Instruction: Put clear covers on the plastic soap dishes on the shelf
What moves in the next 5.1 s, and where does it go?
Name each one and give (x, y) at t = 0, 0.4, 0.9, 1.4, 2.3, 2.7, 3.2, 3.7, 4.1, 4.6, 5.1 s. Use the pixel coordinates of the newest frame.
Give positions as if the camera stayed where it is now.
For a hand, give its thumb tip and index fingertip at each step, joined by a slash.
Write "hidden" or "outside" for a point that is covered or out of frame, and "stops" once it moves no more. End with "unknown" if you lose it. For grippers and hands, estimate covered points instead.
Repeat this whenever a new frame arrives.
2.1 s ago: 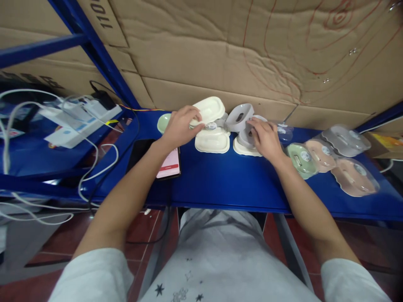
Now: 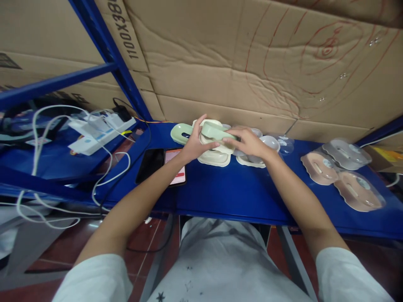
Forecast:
green soap dish tray: (217, 132) (241, 116) (250, 132) stops
cream soap dish base: (215, 143) (218, 140) (211, 131) (232, 123) stops
pink soap dish tray: (319, 169) (319, 169) (319, 169) (319, 169) (280, 195) (257, 204) (245, 193) (248, 189) (265, 165) (264, 125) (268, 123)
clear soap dish cover: (321, 165) (321, 165) (321, 165) (321, 165) (282, 191) (290, 146) (284, 144) stops
cream soap dish base: hidden hidden hidden hidden hidden (258, 209) (247, 197) (248, 197) (247, 197) (227, 173) (214, 147)
left hand: (221, 145)/(207, 114) (221, 146)/(215, 126) (213, 131)/(209, 120) (221, 145)/(218, 128) (229, 205)/(239, 188) (250, 220)/(256, 212) (248, 207)/(245, 200) (240, 205)/(252, 199) (245, 212)/(244, 209) (219, 188)/(219, 186) (211, 154)/(210, 152)
right hand: (221, 140)/(219, 141) (244, 123)/(242, 120) (216, 144)/(213, 139) (234, 129)/(229, 123) (285, 207)/(287, 192) (289, 149)/(291, 139) (259, 206)/(251, 186) (255, 202)/(246, 190) (276, 177)/(269, 170) (280, 135)/(279, 121) (346, 198)/(368, 183)

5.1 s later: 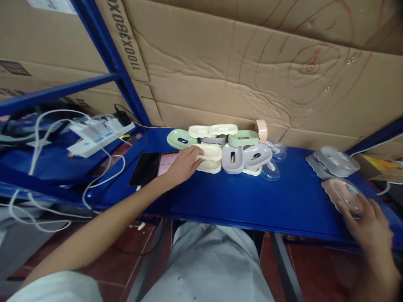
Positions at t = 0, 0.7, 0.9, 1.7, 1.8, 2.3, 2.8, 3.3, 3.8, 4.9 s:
pink soap dish tray: (345, 198) (255, 208) (242, 203) (234, 201) (235, 199) (264, 191) (308, 176) stops
clear soap dish cover: (348, 194) (255, 204) (241, 194) (227, 127) stops
cream soap dish base: hidden hidden (243, 210) (235, 207) (236, 205) (238, 205) (238, 194) (231, 199) (225, 199) (228, 204)
gray soap dish tray: (232, 158) (232, 158) (232, 158) (232, 158) (232, 158) (232, 158) (232, 158) (235, 160) (221, 194) (225, 202)
clear soap dish cover: (270, 170) (270, 170) (270, 170) (270, 170) (270, 170) (270, 170) (270, 170) (270, 170) (270, 170) (275, 183)
left hand: (204, 159)/(204, 156) (231, 233)/(238, 218) (229, 220)/(233, 202) (232, 217)/(234, 211) (233, 216)/(234, 210) (231, 218)/(236, 212) (235, 220)/(240, 199) (224, 213)/(223, 209) (217, 210)/(225, 199) (220, 216)/(225, 202)
right hand: (337, 205)/(358, 191) (259, 225)/(264, 204) (250, 209)/(250, 190) (237, 206)/(230, 190) (237, 223)/(230, 204) (273, 209)/(267, 200) (279, 187)/(277, 173) (234, 180)/(232, 166) (240, 213)/(230, 203) (276, 191)/(279, 179)

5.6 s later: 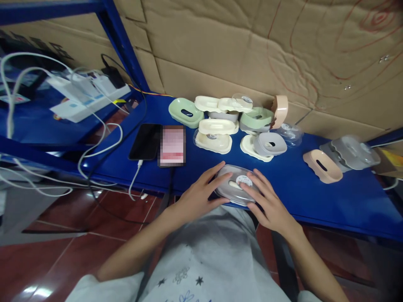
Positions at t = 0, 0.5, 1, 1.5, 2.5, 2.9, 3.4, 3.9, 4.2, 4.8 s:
pink soap dish tray: (280, 111) (280, 111) (280, 111) (280, 111) (280, 111) (280, 111) (265, 150) (255, 152) (256, 157) (236, 177)
cream soap dish base: (236, 186) (236, 187) (270, 185) hidden hidden hidden hidden hidden hidden hidden
gray soap dish tray: (236, 186) (236, 186) (271, 183) (304, 169) stops
gray soap dish tray: (271, 144) (271, 144) (271, 144) (275, 145) (259, 162) (236, 172) (235, 179) (235, 181) (236, 182) (234, 189)
clear soap dish cover: (238, 183) (239, 184) (274, 181) (305, 165) stops
cream soap dish base: (256, 149) (256, 149) (256, 149) (256, 149) (241, 174) (235, 177) (235, 180) (236, 181) (238, 182) hidden
left hand: (227, 200)/(232, 174) (227, 199)/(234, 177) (227, 197)/(233, 175) (227, 196)/(233, 182) (232, 196)/(235, 187) (229, 195)/(237, 183) (230, 196)/(230, 191) (229, 196)/(230, 193) (227, 194)/(232, 182) (228, 193)/(232, 185)
right hand: (248, 203)/(241, 185) (246, 204)/(245, 185) (276, 200)/(280, 181) (275, 160)/(272, 148) (260, 176)/(255, 163) (240, 194)/(229, 185) (268, 160)/(266, 160) (264, 173)/(267, 158) (268, 172)/(269, 164) (249, 197)/(245, 183)

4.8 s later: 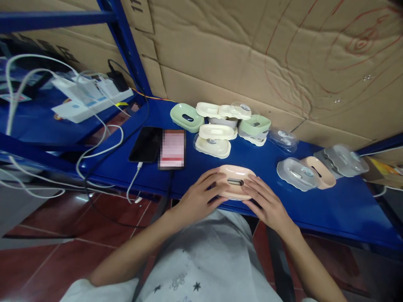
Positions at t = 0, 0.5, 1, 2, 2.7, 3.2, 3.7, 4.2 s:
pink soap dish tray: (235, 182) (236, 182) (236, 183) (257, 160) stops
clear soap dish cover: (284, 139) (284, 139) (284, 139) (280, 135) (233, 187) (234, 187) (311, 142) (311, 141)
gray soap dish tray: (234, 192) (236, 194) (233, 195) (236, 185) (233, 190) (234, 190) (311, 146) (310, 144)
left hand: (226, 197)/(231, 189) (223, 196)/(227, 170) (226, 199)/(223, 168) (224, 200)/(229, 187) (226, 205)/(224, 167) (225, 202)/(230, 174) (224, 201)/(231, 180) (225, 202)/(231, 190)
right hand: (247, 202)/(243, 187) (247, 201)/(243, 189) (235, 202)/(232, 183) (273, 138)/(282, 131) (241, 200)/(237, 181) (233, 206)/(235, 185) (307, 149)/(318, 138) (305, 140)/(316, 144)

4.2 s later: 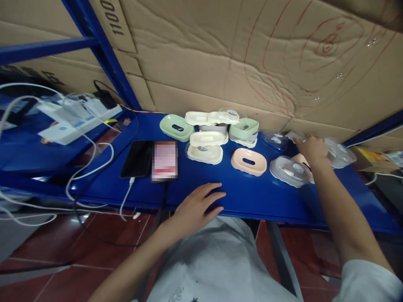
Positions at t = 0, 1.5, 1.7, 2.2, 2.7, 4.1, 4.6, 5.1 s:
pink soap dish tray: (249, 162) (249, 162) (231, 188) (230, 180) (239, 175) (235, 181) (234, 182) (232, 185)
cream soap dish base: (207, 138) (206, 139) (215, 137) (237, 187) (239, 179) (235, 185) (233, 184) (230, 187)
left hand: (221, 207)/(226, 195) (226, 206)/(231, 184) (220, 200)/(223, 194) (216, 195)/(219, 189) (227, 194)/(235, 175) (226, 197)/(229, 190) (225, 199)/(228, 191) (224, 198)/(224, 194)
right hand: (294, 137)/(305, 139) (221, 147)/(215, 139) (224, 149)/(222, 147) (257, 194)/(253, 180) (250, 192)/(247, 177) (223, 143)/(213, 137) (182, 131)/(181, 129) (230, 127)/(227, 110)

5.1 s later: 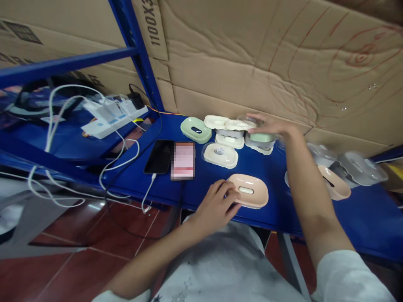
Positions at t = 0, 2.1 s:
pink soap dish tray: (247, 190) (370, 206)
clear soap dish cover: (247, 122) (372, 202)
right hand: (248, 133)/(246, 115) (355, 205)/(383, 200)

